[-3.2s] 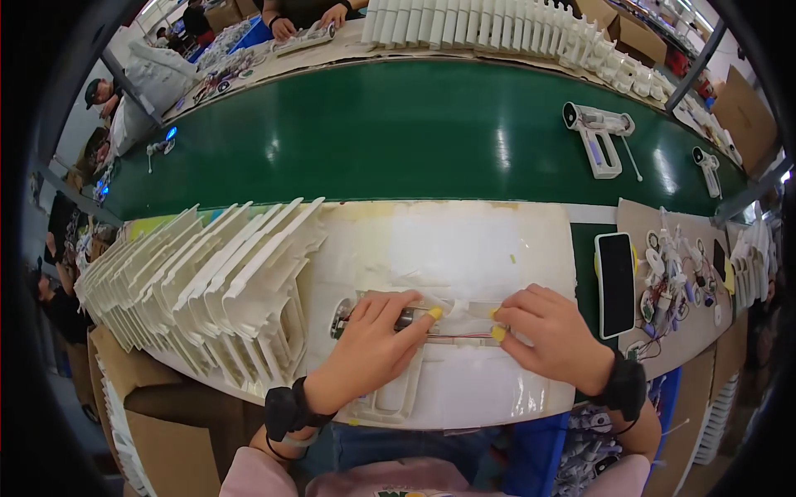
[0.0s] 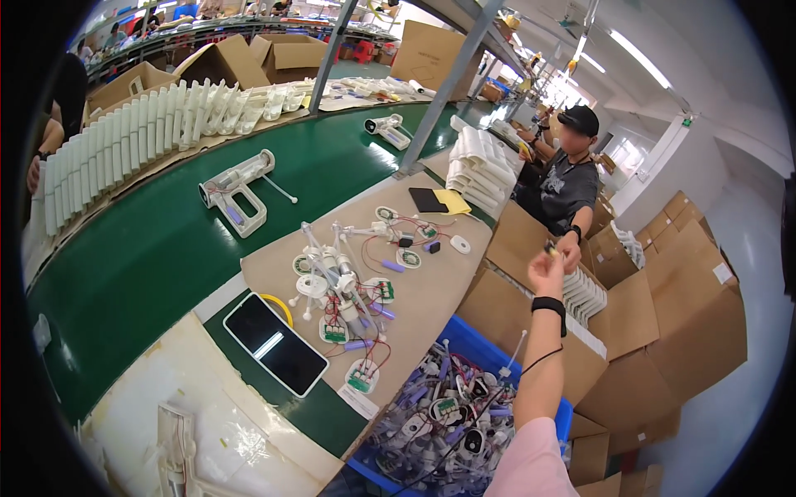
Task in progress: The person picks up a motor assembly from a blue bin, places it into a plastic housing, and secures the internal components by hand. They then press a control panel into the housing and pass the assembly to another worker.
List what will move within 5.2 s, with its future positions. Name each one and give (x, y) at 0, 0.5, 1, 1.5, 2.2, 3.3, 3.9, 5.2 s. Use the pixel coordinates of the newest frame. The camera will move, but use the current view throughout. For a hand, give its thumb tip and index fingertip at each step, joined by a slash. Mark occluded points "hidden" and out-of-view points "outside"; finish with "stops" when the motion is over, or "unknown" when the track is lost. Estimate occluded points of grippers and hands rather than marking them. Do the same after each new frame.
small black patch: (550, 247) (212, 479) outside outside outside outside outside outside
right hand: (553, 251)/(548, 251) (237, 485)/(223, 476) (153, 410)/(145, 408) (138, 448)/(131, 424) (137, 440)/(132, 420) (137, 445)/(128, 422) (119, 447)/(109, 421) (118, 406)/(125, 398)

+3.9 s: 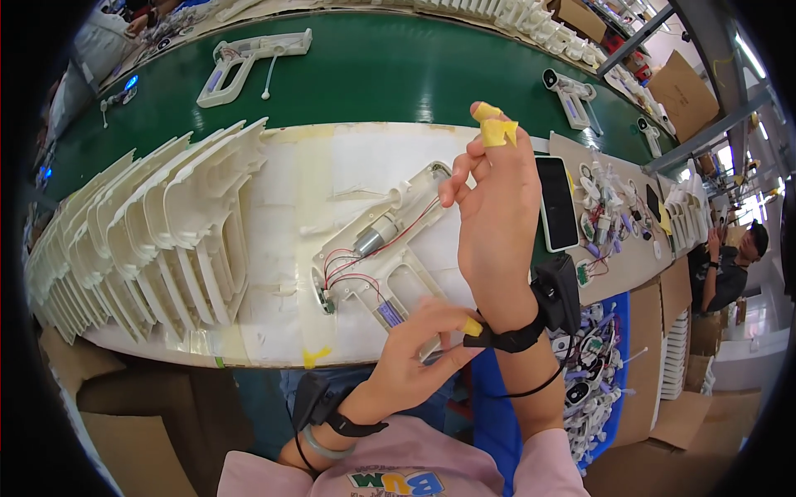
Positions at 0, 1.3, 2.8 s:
small black patch: (478, 335) (476, 289) hidden
left hand: (476, 350)/(472, 324) (468, 314)/(462, 298) (318, 343)/(296, 317)
right hand: (489, 135)/(474, 114) (458, 121)/(450, 125) (384, 312)/(390, 296)

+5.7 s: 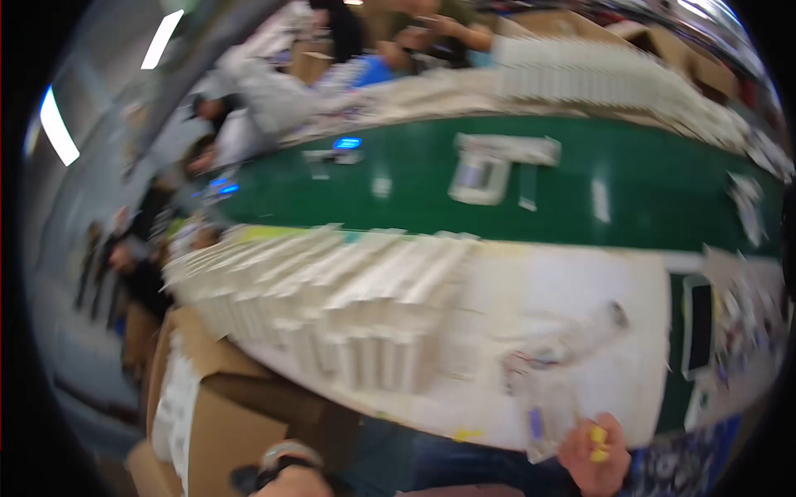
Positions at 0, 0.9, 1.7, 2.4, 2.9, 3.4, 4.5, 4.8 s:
white toy gun housing with motor and wires: (547, 360) (547, 360) (533, 348) (539, 344) (538, 347) (536, 346) (542, 334) (537, 342)
right hand: (589, 437)/(575, 430) (608, 403)/(613, 395) (533, 393)/(527, 381) (592, 355)/(593, 340) (565, 405)/(589, 400) (561, 400)/(587, 398) (621, 384)/(598, 358) (585, 358)/(593, 333)

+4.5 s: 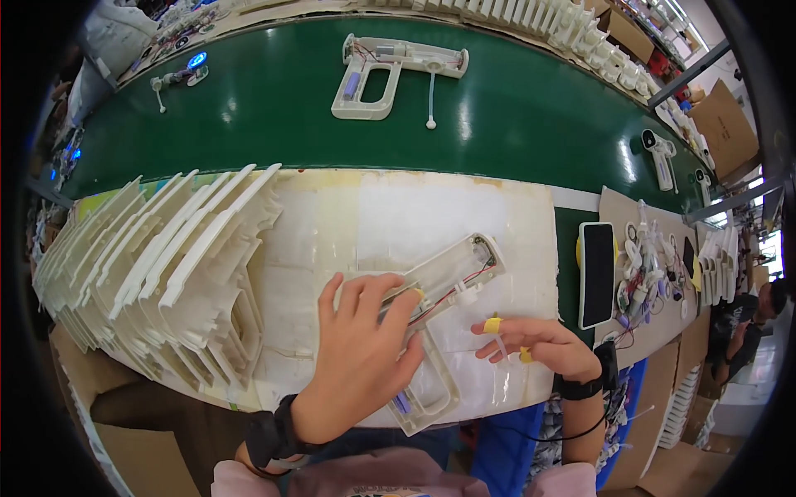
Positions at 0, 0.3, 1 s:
left hand: (408, 335)/(410, 301) (443, 305)/(448, 282) (437, 305)/(442, 289)
right hand: (526, 357)/(494, 329) (476, 325)/(485, 296) (483, 317)/(491, 302)

